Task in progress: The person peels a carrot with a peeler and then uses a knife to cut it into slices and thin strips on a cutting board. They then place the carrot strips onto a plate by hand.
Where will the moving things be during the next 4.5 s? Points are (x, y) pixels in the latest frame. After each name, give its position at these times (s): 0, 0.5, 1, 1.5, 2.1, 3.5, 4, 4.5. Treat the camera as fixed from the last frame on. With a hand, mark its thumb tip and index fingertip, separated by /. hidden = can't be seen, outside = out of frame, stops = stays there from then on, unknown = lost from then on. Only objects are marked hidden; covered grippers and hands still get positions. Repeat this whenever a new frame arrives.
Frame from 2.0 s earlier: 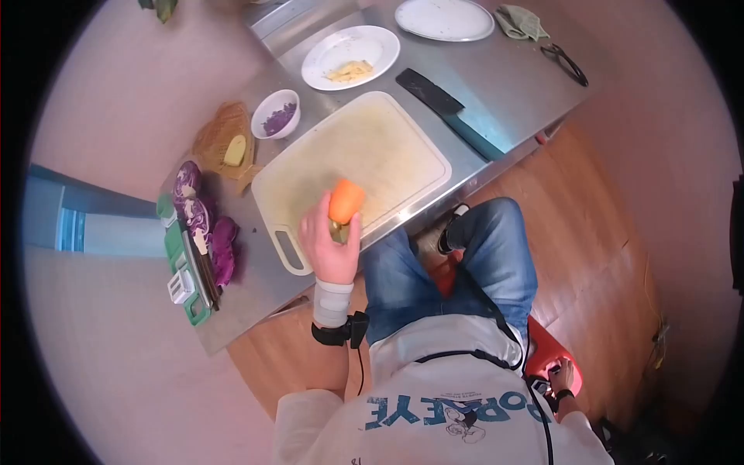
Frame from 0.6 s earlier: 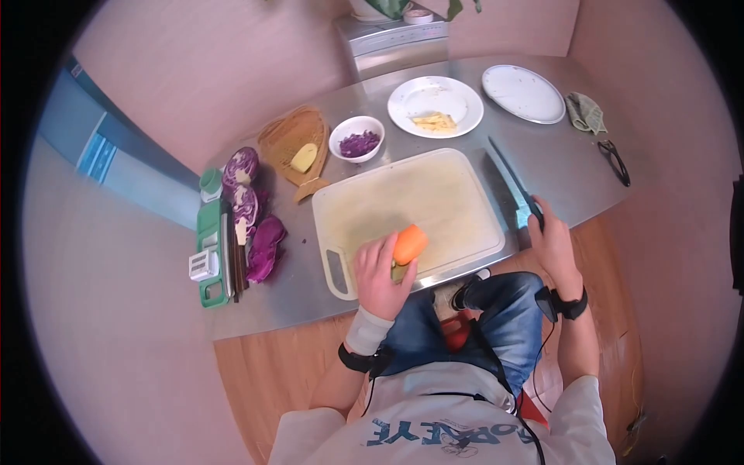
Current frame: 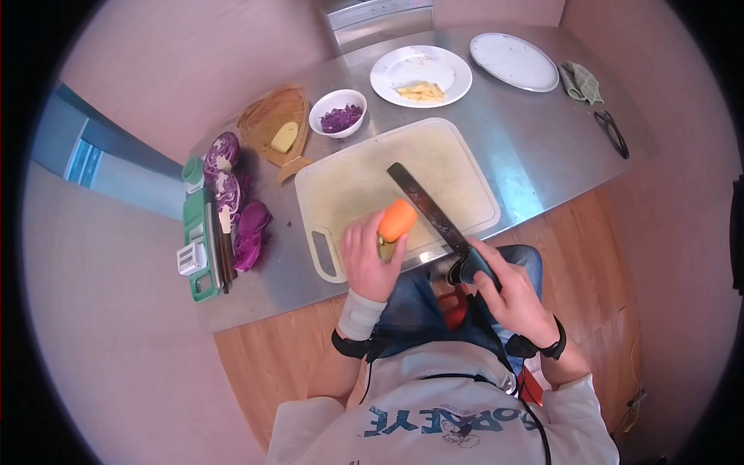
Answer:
black knife with teal handle: (444, 226) (423, 230) (421, 234) (419, 242) hidden (522, 184) (524, 169) (522, 167)
right hand: (480, 274)/(472, 235) (456, 283)/(444, 239) (451, 289)/(441, 246) (446, 293)/(433, 251) unknown

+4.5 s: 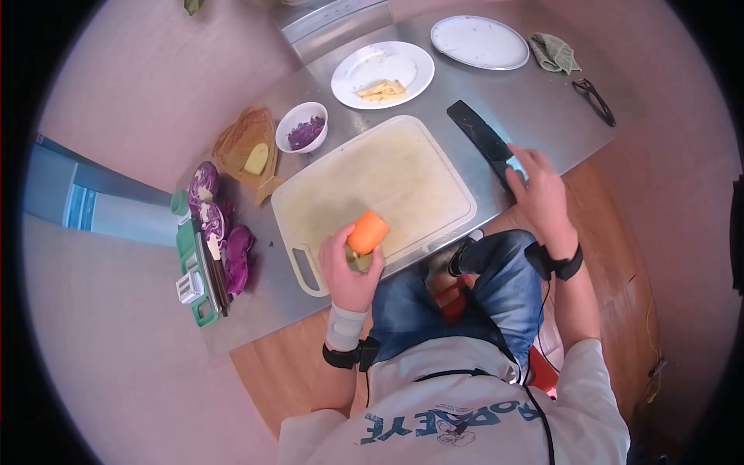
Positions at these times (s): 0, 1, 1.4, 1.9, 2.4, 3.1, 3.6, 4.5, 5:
orange carrot piece: (367, 232) (368, 244) (369, 237) (361, 234) (355, 237) (351, 243) (354, 245) (360, 250) (370, 248)
black vegetable peeler: (595, 101) (588, 91) (527, 129) (418, 237) (400, 222) (409, 249) (464, 230) (415, 224) (410, 224)
left hand: (374, 249)/(351, 227) (375, 260)/(351, 239) (377, 252)/(353, 232) (372, 246)/(343, 228) (369, 256)/(338, 230) (364, 260)/(336, 236) (365, 259)/(337, 238) (376, 264)/(347, 236) (376, 265)/(361, 235)
right hand: (510, 175)/(512, 147) (591, 101)/(590, 92) (533, 140)/(524, 141) (429, 236)/(412, 195) (411, 219)/(396, 191) (423, 253)/(394, 232) (452, 242)/(441, 227) (396, 229)/(385, 219) (391, 234)/(381, 220)

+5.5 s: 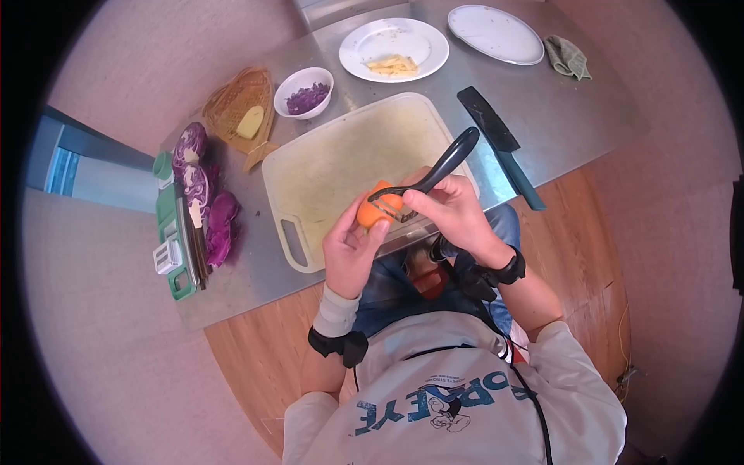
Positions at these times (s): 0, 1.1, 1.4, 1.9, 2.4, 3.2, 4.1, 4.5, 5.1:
orange carrot piece: (378, 206) (374, 203) (372, 202) (365, 200) (365, 199) (363, 197) stops
black vegetable peeler: (424, 184) (423, 162) (435, 148) (413, 178) (408, 178) (415, 158) (408, 174) (406, 173) (432, 149)
left hand: (384, 222)/(368, 190) (377, 219)/(364, 189) (369, 214)/(361, 188) (362, 211)/(354, 187) (365, 211)/(352, 182) (362, 207)/(353, 183) stops
right hand: (403, 199)/(394, 189) (404, 173)/(396, 171) (419, 153)/(410, 156) (395, 189)/(384, 182) (389, 193)/(384, 188) (399, 162)/(390, 166) (390, 183)/(380, 178) (388, 184)/(381, 178) (417, 149)/(407, 150)

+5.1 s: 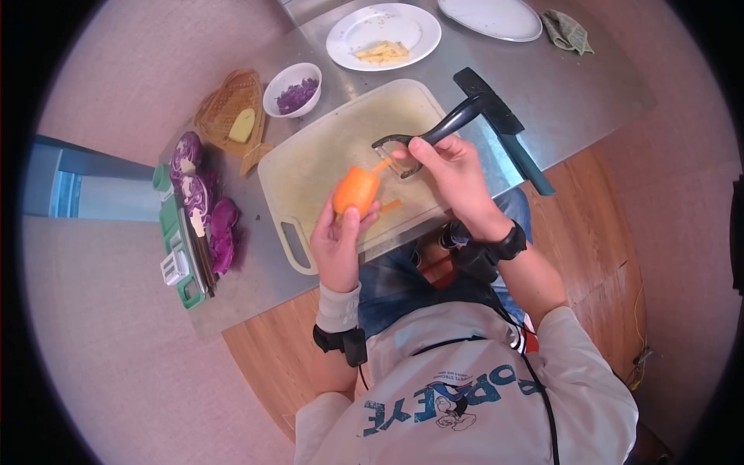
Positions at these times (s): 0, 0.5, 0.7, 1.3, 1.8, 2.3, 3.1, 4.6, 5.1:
black vegetable peeler: (427, 138) (402, 161) (398, 168) (400, 162) (422, 140) (398, 164) (402, 154) (389, 168) (400, 155)
right hand: (410, 141)/(400, 143) (384, 175)/(375, 172) (378, 182)/(370, 179) (378, 177)/(372, 174) (403, 147)/(393, 147) (378, 177)/(371, 173) (384, 164)/(375, 163) (370, 185)/(364, 181) (382, 165)/(375, 167)

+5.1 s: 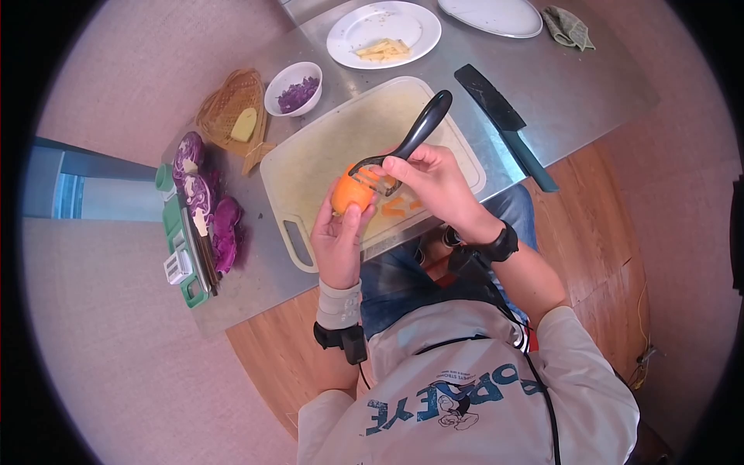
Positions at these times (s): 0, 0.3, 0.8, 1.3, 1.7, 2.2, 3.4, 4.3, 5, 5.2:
black vegetable peeler: (401, 152) (424, 134) (398, 160) (393, 164) (401, 152) (422, 135) (391, 162) (419, 133) (393, 164) (393, 162)
right hand: (383, 163)/(376, 164) (405, 139)/(396, 142) (379, 172)/(373, 169) (375, 177)/(370, 173) (382, 164)/(379, 167) (403, 142)/(394, 141) (372, 178)/(371, 172) (401, 142)/(392, 144) (374, 178)/(370, 172) (373, 178)/(370, 172)

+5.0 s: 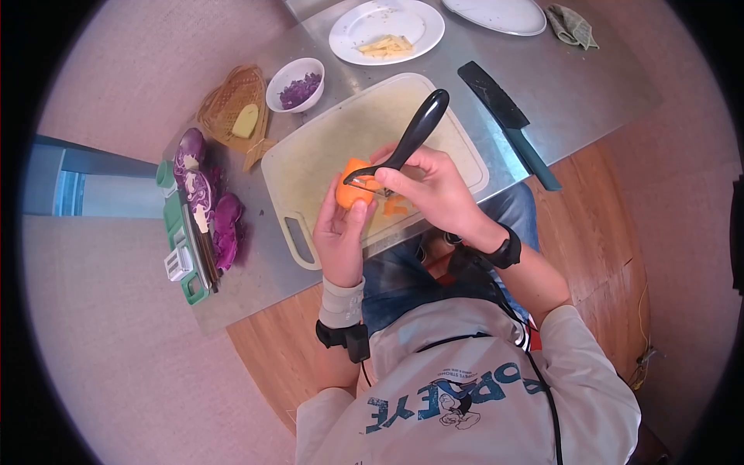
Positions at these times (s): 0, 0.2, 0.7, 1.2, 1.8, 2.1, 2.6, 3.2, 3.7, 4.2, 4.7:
orange carrot piece: (356, 185) (355, 185) (357, 186) (358, 187) (352, 185) (352, 185) (353, 185) (354, 184) (345, 183) (309, 189) (306, 197)
black vegetable peeler: (395, 160) (396, 158) (397, 161) (412, 141) (407, 150) (394, 158) (394, 155) (402, 140) (411, 145) (401, 219) (407, 171)
right hand: (376, 175)/(373, 168) (376, 175)/(372, 169) (378, 178)/(375, 172) (393, 153)/(385, 151) (389, 164)/(385, 157) (376, 173)/(371, 169) (375, 170)/(371, 166) (386, 149)/(381, 155) (391, 161)/(394, 146) (394, 239)/(387, 233) (390, 190)/(387, 178)

